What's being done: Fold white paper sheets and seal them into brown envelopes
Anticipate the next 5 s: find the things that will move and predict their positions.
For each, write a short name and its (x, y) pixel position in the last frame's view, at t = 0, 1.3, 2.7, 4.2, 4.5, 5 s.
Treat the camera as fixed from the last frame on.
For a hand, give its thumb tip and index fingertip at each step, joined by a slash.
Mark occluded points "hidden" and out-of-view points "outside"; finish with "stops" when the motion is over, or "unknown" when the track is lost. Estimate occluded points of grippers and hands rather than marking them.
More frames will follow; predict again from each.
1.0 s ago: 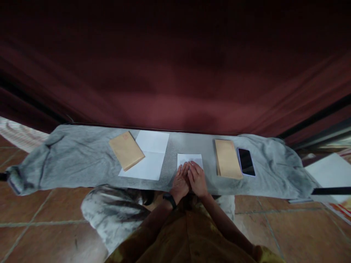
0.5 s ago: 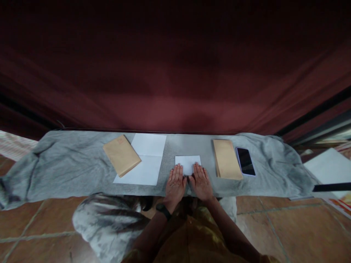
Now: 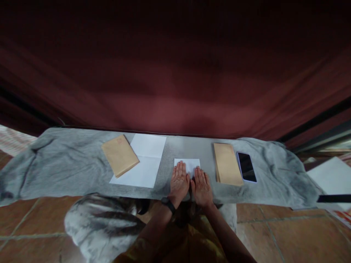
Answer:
left hand: (186, 175)/(183, 164) (184, 172)/(178, 162) (188, 191)/(187, 179) (197, 192)/(192, 176) (194, 190)/(192, 175) (188, 189)/(189, 175)
right hand: (192, 181)/(195, 169) (193, 172)/(197, 162) (181, 172)/(179, 163) (198, 180)/(198, 169) (193, 185)/(191, 173) (190, 187)/(192, 174)

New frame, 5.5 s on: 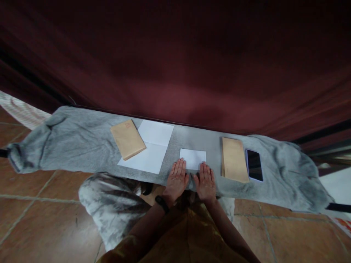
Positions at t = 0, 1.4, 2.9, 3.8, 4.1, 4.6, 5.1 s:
left hand: (186, 175)/(185, 162) (185, 164)/(187, 153) (186, 165)/(187, 153) (190, 163)/(187, 151) (186, 164)/(183, 153) (200, 168)/(198, 156) (192, 163)/(188, 152)

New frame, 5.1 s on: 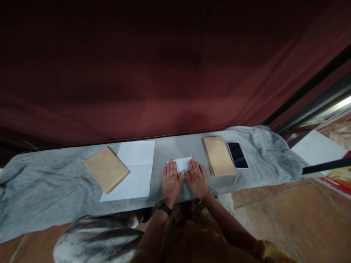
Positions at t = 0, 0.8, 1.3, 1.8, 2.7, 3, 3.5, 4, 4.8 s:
folded white paper sheet: (180, 169) (180, 169) (181, 169) (180, 169) (176, 160) (171, 169) (173, 173) stops
left hand: (181, 173)/(174, 163) (173, 177)/(172, 165) (177, 175)/(172, 165) (176, 180)/(174, 170) (177, 170)/(179, 169) (173, 176)/(171, 180) (164, 182)/(159, 175) (170, 186)/(170, 174) (183, 187)/(182, 175)
right hand: (189, 174)/(189, 162) (177, 172)/(176, 164) (185, 170)/(186, 160) (193, 172)/(193, 162) (200, 170)/(198, 162) (190, 173)/(187, 165) (190, 174)/(187, 164) (187, 178)/(184, 168) (189, 194)/(185, 183)

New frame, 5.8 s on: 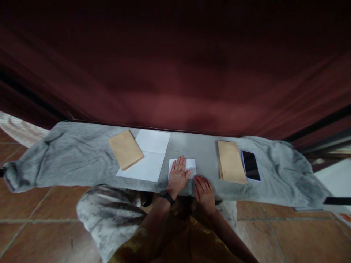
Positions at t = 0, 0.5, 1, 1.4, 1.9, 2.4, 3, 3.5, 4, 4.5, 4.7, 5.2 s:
left hand: (190, 171)/(186, 159) (180, 172)/(174, 161) (191, 190)/(193, 178) (194, 192)/(194, 179) (195, 193)/(194, 181) (195, 193)/(194, 180) (196, 188)/(195, 174) (196, 183)/(196, 171) (194, 176)/(194, 164) (184, 171)/(181, 160) (182, 172)/(182, 160) (182, 171)/(177, 159)
right hand: (197, 188)/(193, 178) (197, 188)/(193, 178) (196, 186)/(192, 176) (193, 175)/(191, 166) (194, 176)/(191, 167) (197, 185)/(193, 177) (199, 185)/(193, 177) (198, 185)/(193, 178) (198, 185)/(193, 178) (196, 181)/(192, 174) (186, 174)/(184, 165) (188, 173)/(191, 162)

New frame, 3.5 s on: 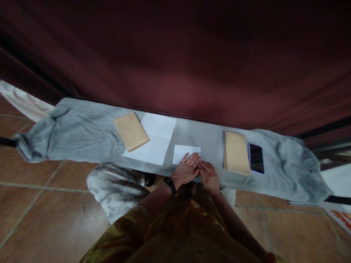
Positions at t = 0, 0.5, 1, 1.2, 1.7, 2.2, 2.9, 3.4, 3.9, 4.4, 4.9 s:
left hand: (200, 170)/(201, 159) (198, 163)/(199, 152) (188, 158)/(186, 146) (187, 158)/(187, 147) (186, 157)/(183, 145) (192, 162)/(192, 151) (186, 159)/(182, 147) (200, 165)/(200, 156) (193, 157)/(192, 147) (196, 171)/(199, 161) (194, 175)/(196, 164)
right hand: (201, 172)/(197, 165) (202, 172)/(197, 165) (200, 168)/(196, 162) (191, 161)/(189, 152) (193, 160)/(196, 150) (195, 161)/(196, 151) (198, 165)/(194, 158) (202, 174)/(196, 167) (201, 173)/(195, 168) (204, 169)/(199, 162) (201, 170)/(196, 162)

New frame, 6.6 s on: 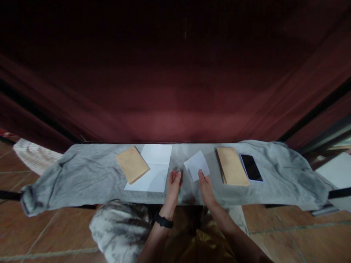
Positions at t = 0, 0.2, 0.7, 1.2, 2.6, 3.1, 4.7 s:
folded white paper sheet: hidden (198, 172) (190, 175) stops
brown envelope: (132, 163) (132, 163) (132, 163) (132, 163) hidden (152, 163) hidden
left hand: (179, 173)/(179, 171) (185, 180)/(177, 172) (180, 181)/(182, 171) (186, 179)/(182, 169) unknown

